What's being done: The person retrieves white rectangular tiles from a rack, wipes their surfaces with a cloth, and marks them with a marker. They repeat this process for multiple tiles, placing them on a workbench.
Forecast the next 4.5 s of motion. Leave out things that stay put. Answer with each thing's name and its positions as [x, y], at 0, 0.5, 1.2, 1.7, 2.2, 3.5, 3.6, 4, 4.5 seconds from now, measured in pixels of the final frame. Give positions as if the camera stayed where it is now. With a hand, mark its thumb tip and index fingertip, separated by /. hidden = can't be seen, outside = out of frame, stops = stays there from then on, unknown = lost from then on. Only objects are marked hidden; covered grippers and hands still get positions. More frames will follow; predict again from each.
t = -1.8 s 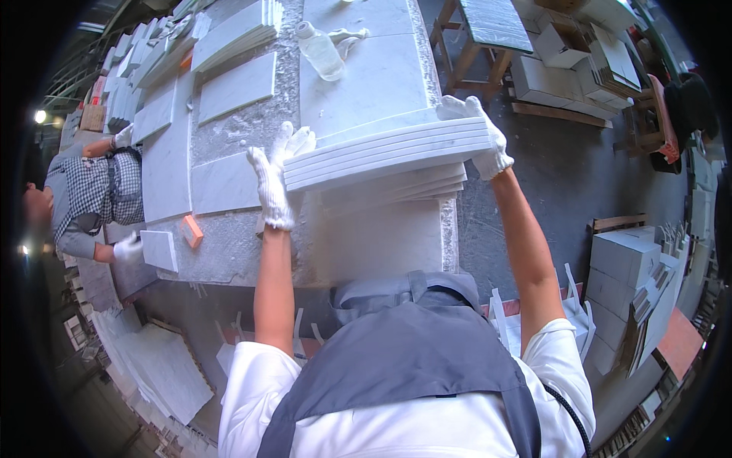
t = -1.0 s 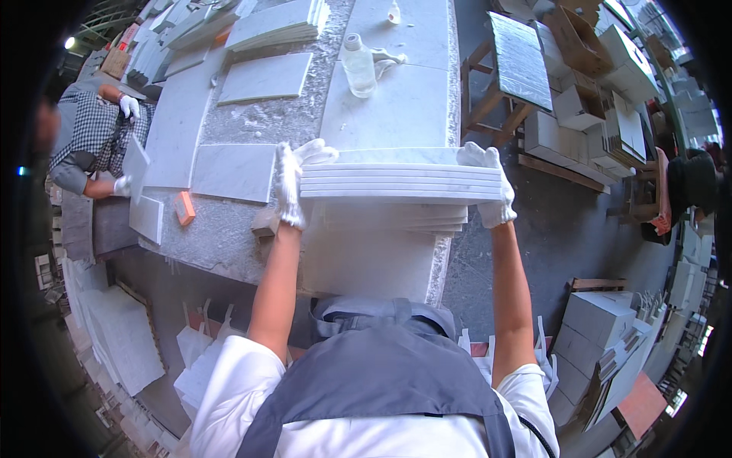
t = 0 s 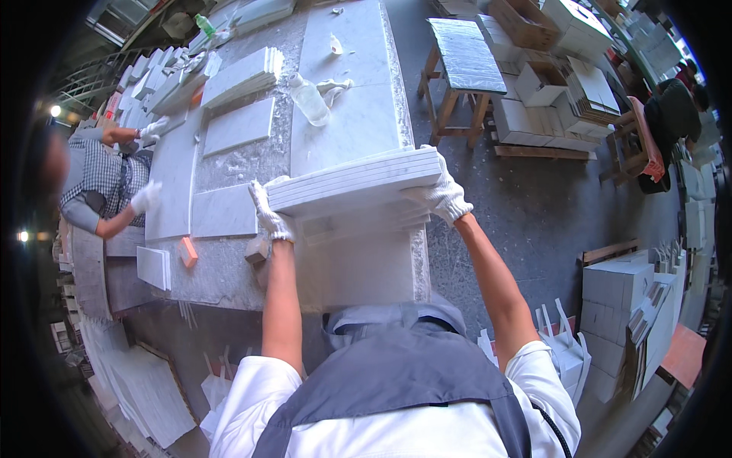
stack of white marble tiles: [355, 183] [356, 186] [366, 207] [367, 206] [370, 229] [522, 174] [516, 156] [493, 107] [468, 68]
left hand: [249, 188]/[278, 180] [251, 191]/[280, 182] [265, 214]/[288, 204] [274, 210]/[295, 202] [289, 191]/[302, 187] [443, 150]/[441, 156] [444, 133]/[440, 141] [418, 103]/[409, 112] [400, 77]/[391, 92]
right hand: [402, 190]/[416, 152] [405, 201]/[413, 168] [414, 185]/[417, 173] [425, 195]/[428, 177] [427, 238]/[438, 213] [560, 178]/[560, 166] [556, 161]/[555, 150] [529, 102]/[526, 93] [496, 57]/[494, 55]

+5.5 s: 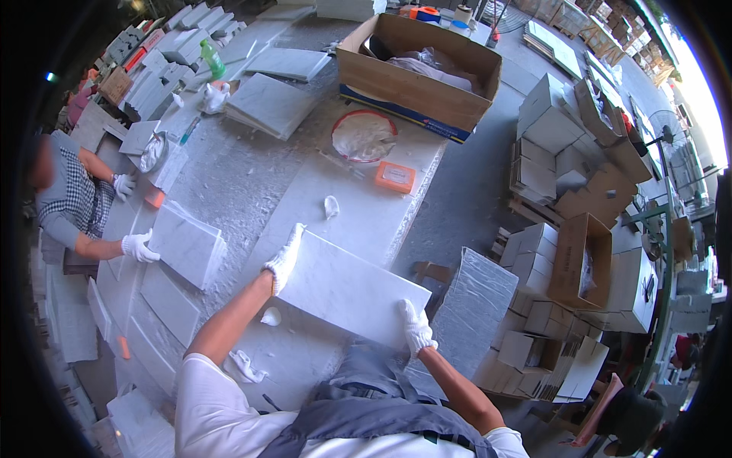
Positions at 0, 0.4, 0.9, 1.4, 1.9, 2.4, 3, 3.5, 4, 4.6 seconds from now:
stack of white marble tiles: [350, 289] [339, 288] [341, 286] [346, 286] [327, 273] [316, 263] stops
left hand: [297, 226]/[300, 232] [295, 232]/[289, 242] [364, 292]/[353, 260] [364, 339]/[360, 337] [340, 274]/[321, 253] [366, 272]/[344, 244] [369, 421]/[366, 417] [374, 449]/[370, 446] outside outside
right hand: [403, 303]/[411, 304] [394, 301]/[399, 300] [394, 296]/[397, 303] [407, 295]/[404, 298] [395, 279]/[389, 287] [395, 289]/[383, 283] [427, 383]/[413, 383] [425, 390]/[424, 386] [361, 421]/[358, 411] outside

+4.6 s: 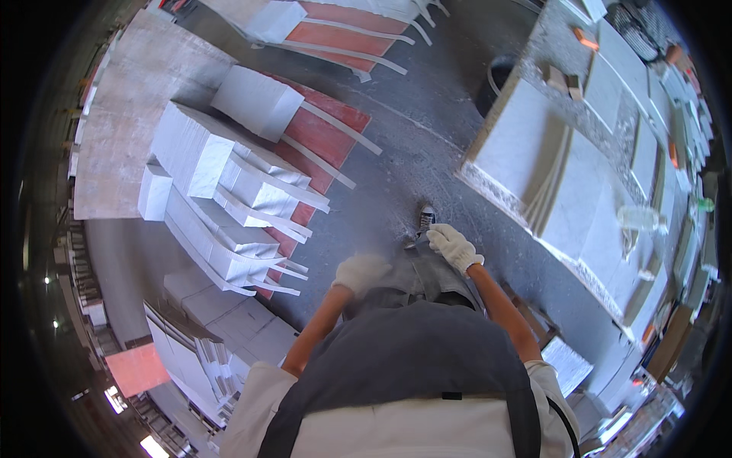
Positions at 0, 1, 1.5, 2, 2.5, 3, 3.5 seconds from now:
right hand: [431, 233]/[429, 229] [353, 89]/[362, 93] [360, 42]/[367, 50] [387, 27]/[391, 30] [378, 21]/[380, 24] [289, 12]/[296, 17] [307, 10]/[308, 12]

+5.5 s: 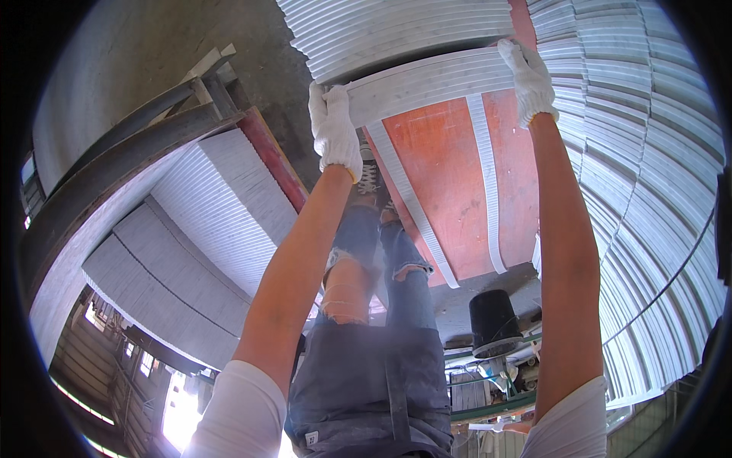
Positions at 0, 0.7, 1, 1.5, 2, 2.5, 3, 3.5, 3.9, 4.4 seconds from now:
stack of white marble tiles: [428, 84] [427, 86] [429, 91] [426, 90] [433, 90] [442, 102] [451, 113] [445, 115] stops
left hand: [334, 90]/[327, 81] [335, 88]/[331, 83] [338, 95]/[326, 89] [370, 126]/[343, 91] [372, 125]/[357, 85] [397, 146]/[376, 120] [390, 147]/[379, 115] [381, 155]/[362, 112] [386, 151]/[357, 110] [390, 146]/[372, 112]
right hand: [507, 42]/[504, 39] [506, 42]/[505, 42] [502, 53]/[511, 44] [493, 64]/[514, 42] [503, 85]/[503, 52] [516, 81]/[505, 55] [513, 109]/[520, 79] [535, 78]/[516, 70] [540, 70]/[520, 63] [527, 66]/[509, 54]

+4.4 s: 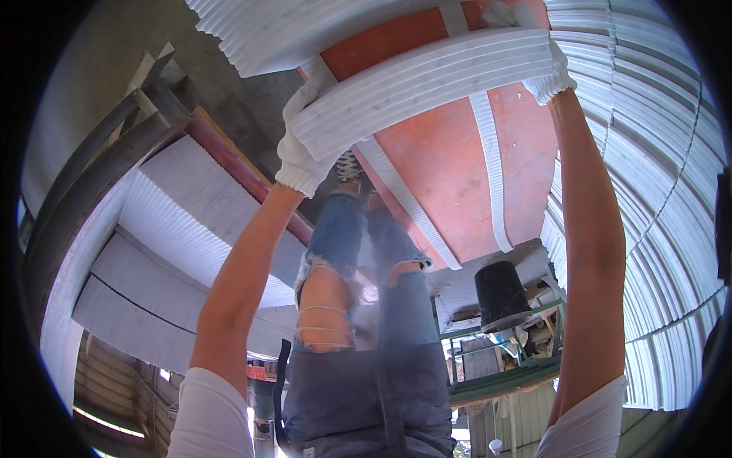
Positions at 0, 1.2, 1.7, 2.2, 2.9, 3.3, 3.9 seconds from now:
stack of white marble tiles: [423, 82] [375, 241] [372, 413] outside outside [418, 439] [394, 435]
left hand: [358, 129]/[327, 91] [315, 300]/[295, 250] outside/[262, 457] outside outside [463, 446]/[486, 432] [430, 452]/[445, 440]
right hand: [528, 15]/[502, 1] [466, 193]/[453, 184] [482, 338]/[470, 317] [480, 433]/[475, 421] [373, 448]/[391, 435] [390, 442]/[392, 426] [353, 426]/[348, 412]

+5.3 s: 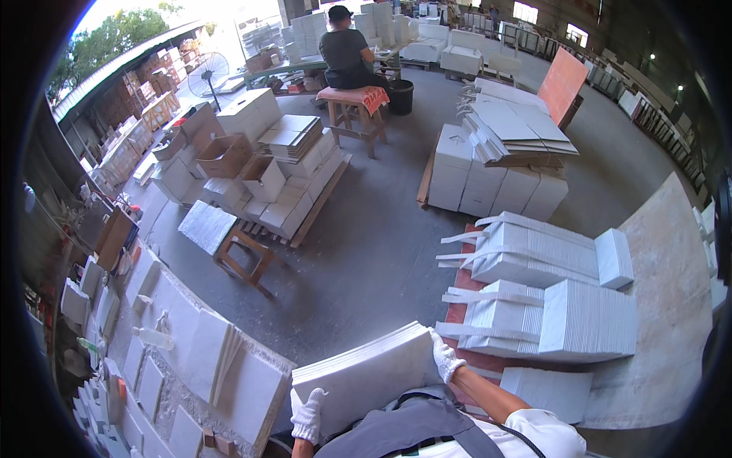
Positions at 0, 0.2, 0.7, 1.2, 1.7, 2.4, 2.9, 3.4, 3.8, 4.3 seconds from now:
stack of white marble tiles: [366, 372] [368, 348] [340, 280] [306, 252] [278, 239] [228, 255] [192, 256] [185, 271] [185, 273] [166, 266]
left hand: [315, 390]/[304, 381] [318, 363]/[307, 356] [295, 287]/[289, 284] [267, 260]/[261, 265] [265, 269]/[251, 283] [224, 292]/[225, 302] [178, 272]/[183, 289] [176, 289]/[179, 305] [175, 292]/[179, 306] [153, 281]/[159, 295]
right hand: [429, 332]/[427, 335] [432, 307]/[432, 316] [403, 249]/[409, 263] [344, 205]/[351, 220] [288, 193]/[295, 208] [229, 209]/[235, 222] [197, 229]/[200, 232] [185, 238]/[191, 246] [188, 239]/[193, 247] [173, 243]/[173, 247]

